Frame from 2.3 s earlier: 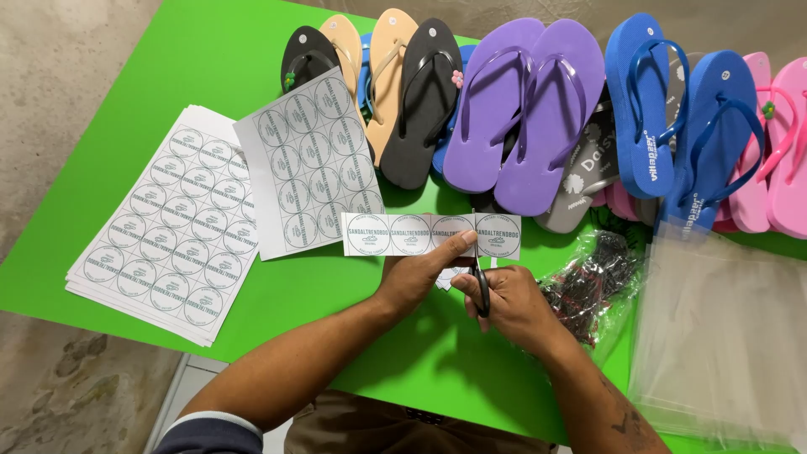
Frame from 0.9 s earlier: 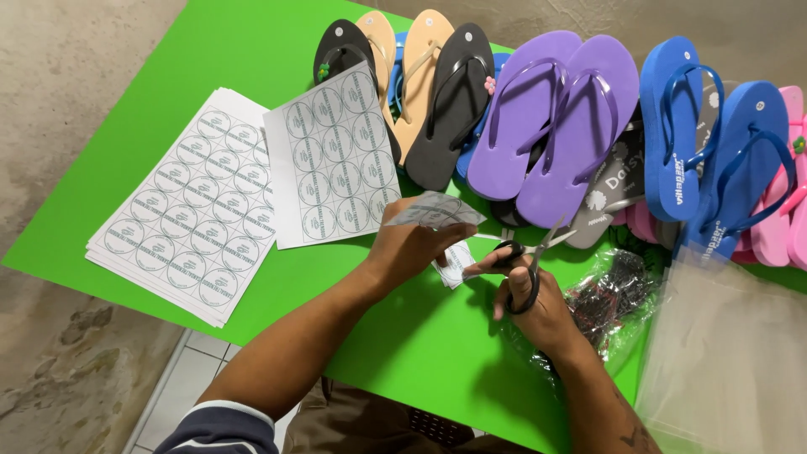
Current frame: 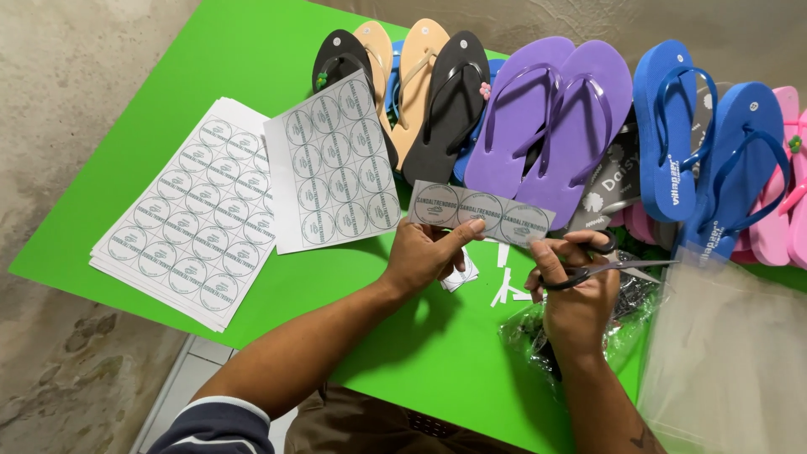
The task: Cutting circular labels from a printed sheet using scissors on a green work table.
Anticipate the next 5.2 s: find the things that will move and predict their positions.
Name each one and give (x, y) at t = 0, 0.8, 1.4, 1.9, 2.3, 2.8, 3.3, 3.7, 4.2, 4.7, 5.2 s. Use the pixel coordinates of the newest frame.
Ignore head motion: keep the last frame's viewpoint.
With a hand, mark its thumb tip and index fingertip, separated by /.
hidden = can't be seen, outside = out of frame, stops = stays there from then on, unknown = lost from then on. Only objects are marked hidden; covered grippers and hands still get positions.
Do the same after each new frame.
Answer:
black-handled scissors: (608, 265) (571, 251) (494, 277) stops
left hand: (480, 224)/(479, 233) (474, 221)/(473, 232) (483, 233)/(480, 234) (491, 240)/(489, 240) stops
right hand: (538, 242)/(568, 239) (563, 248)/(516, 250) (482, 287)/(478, 315) (482, 282)/(478, 317) (482, 282)/(478, 319) (482, 281)/(478, 320) stops

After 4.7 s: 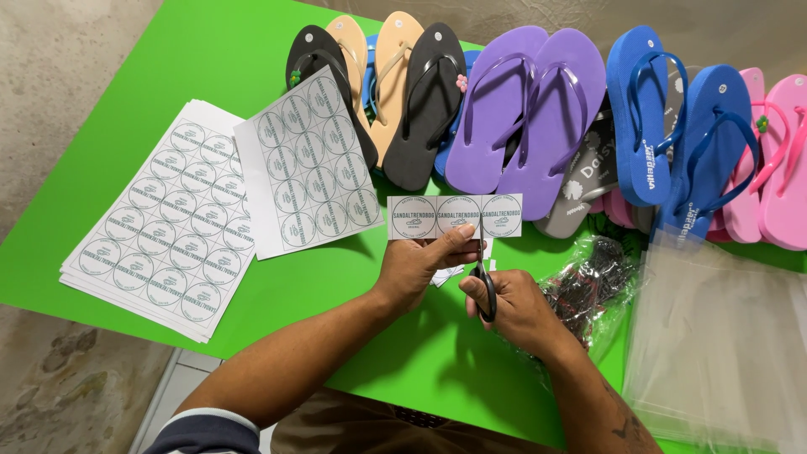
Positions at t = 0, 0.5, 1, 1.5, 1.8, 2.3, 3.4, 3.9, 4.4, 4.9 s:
strip of printed circular labels: (454, 217) (454, 216) (448, 220) (452, 222) (451, 223) (451, 223) (453, 227) (455, 227) (448, 228) (454, 235)

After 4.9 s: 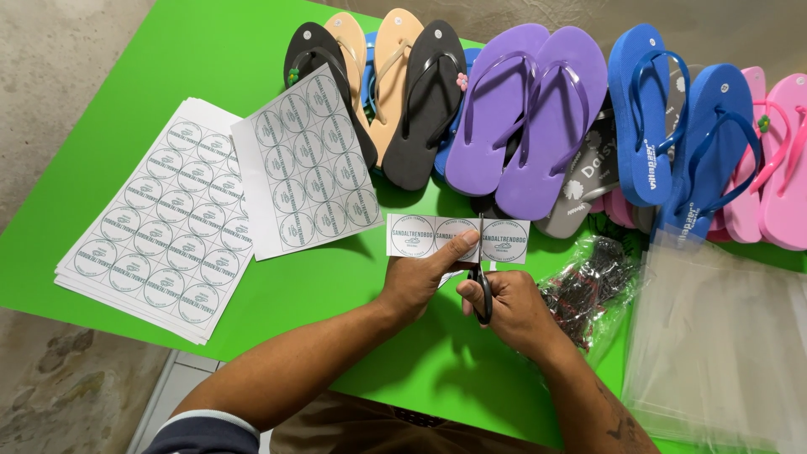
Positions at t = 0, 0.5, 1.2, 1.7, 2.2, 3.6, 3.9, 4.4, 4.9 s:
black-handled scissors: (480, 271) (480, 270) (479, 270) (473, 278) (550, 256) (521, 260) (525, 260) (568, 246) (571, 246)
strip of printed circular labels: (454, 236) (455, 236) (453, 236) (425, 229) (415, 201) (442, 228) (445, 231) (479, 217) (485, 213)
single square-cut paper label: hidden hidden hidden (491, 239) (474, 238) (445, 270) stops
left hand: (483, 236)/(475, 229) (480, 234)/(475, 233) (491, 236)/(484, 229) (479, 237)/(468, 240) (460, 228)/(451, 230) (490, 251)/(481, 246) (485, 253)/(473, 256) (463, 224)/(454, 231) (466, 218)/(459, 224)
right hand: (458, 280)/(465, 316) (457, 278)/(464, 316) (455, 279)/(467, 318) (448, 285)/(466, 321) (491, 250)/(510, 235) (468, 266)/(496, 241) (472, 268)/(501, 244) (521, 235)/(550, 228) (525, 232)/(555, 226)

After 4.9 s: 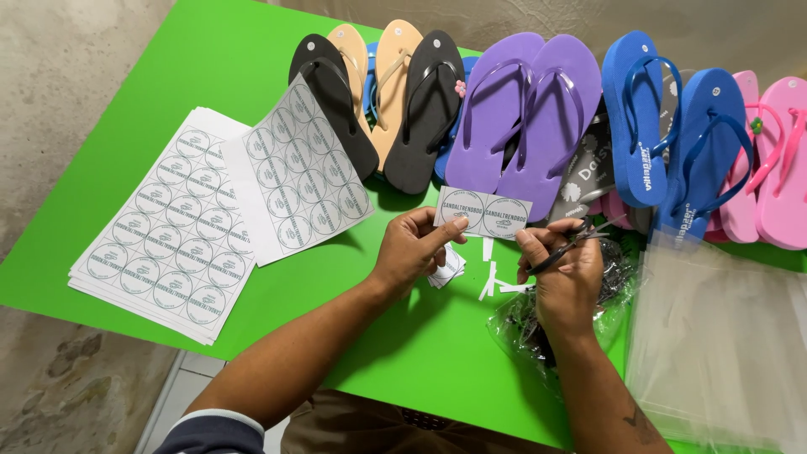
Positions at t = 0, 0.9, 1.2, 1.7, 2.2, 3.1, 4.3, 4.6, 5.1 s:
black-handled scissors: (567, 246) (522, 246) (479, 269) stops
strip of printed circular labels: (483, 214) (453, 188) (461, 198) (478, 219) stops
left hand: (464, 219)/(458, 225) (446, 204)/(441, 211) (456, 209)/(452, 209) (471, 230)/(470, 229) stops
right hand: (522, 232)/(551, 226) (510, 255)/(478, 264) (465, 282)/(462, 308) (465, 279)/(466, 314) stops

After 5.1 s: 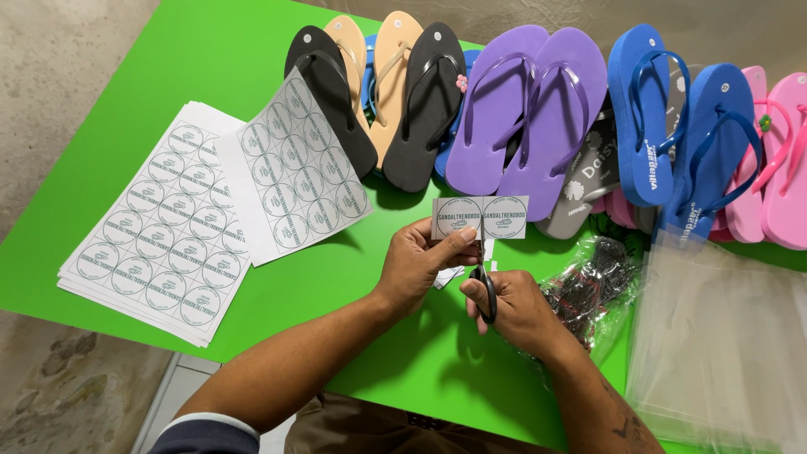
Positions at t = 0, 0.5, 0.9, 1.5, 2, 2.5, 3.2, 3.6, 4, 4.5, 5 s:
strip of printed circular labels: (478, 218) (477, 218) (471, 222) (474, 226) (474, 226) (471, 227) (475, 234) (474, 234) (474, 233) (472, 234) (475, 241)
left hand: (475, 230)/(473, 229) (473, 229)/(472, 232) (464, 217)/(458, 223) (467, 220)/(458, 231) (466, 220)/(460, 229) (465, 220)/(458, 230) (470, 226)/(461, 236) (470, 226)/(460, 236) (470, 225)/(461, 236) (470, 223)/(462, 234) (469, 230)/(459, 241)

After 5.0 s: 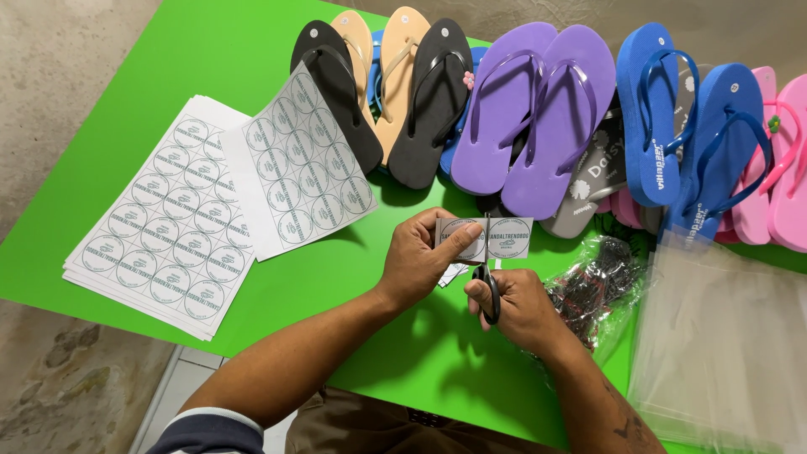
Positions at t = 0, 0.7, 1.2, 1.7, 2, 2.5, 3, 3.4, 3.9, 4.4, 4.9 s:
black-handled scissors: (487, 271) (486, 269) (484, 269) (484, 266) (478, 271) (477, 286) (524, 247) (525, 243) (557, 252) (563, 252) (567, 254)
strip of printed circular labels: (479, 238) (480, 238) (480, 237) (478, 236) (454, 234) (436, 221) (434, 244) (437, 256) hidden hidden hidden
single square-cut paper label: hidden hidden hidden hidden (498, 240) (472, 211) (474, 227) (476, 241) (478, 257) (491, 234) (488, 231)
left hand: (473, 227)/(463, 238) (477, 227)/(467, 236) (476, 226)/(466, 235) (477, 224)/(467, 234) (473, 226)/(463, 231) (456, 214)/(443, 189) (438, 248)/(450, 239) (432, 258)/(444, 216) (482, 283)/(485, 198) (489, 251)/(483, 232) (485, 243)/(475, 245)
right hand: (465, 278)/(472, 314) (463, 275)/(474, 316) (461, 274)/(475, 316) (460, 271)/(475, 313) (457, 274)/(472, 320) (458, 299)/(479, 335) (504, 245)/(499, 289) (502, 243)/(497, 285) (493, 251)/(520, 233) (498, 249)/(527, 234) (501, 246)/(529, 232)

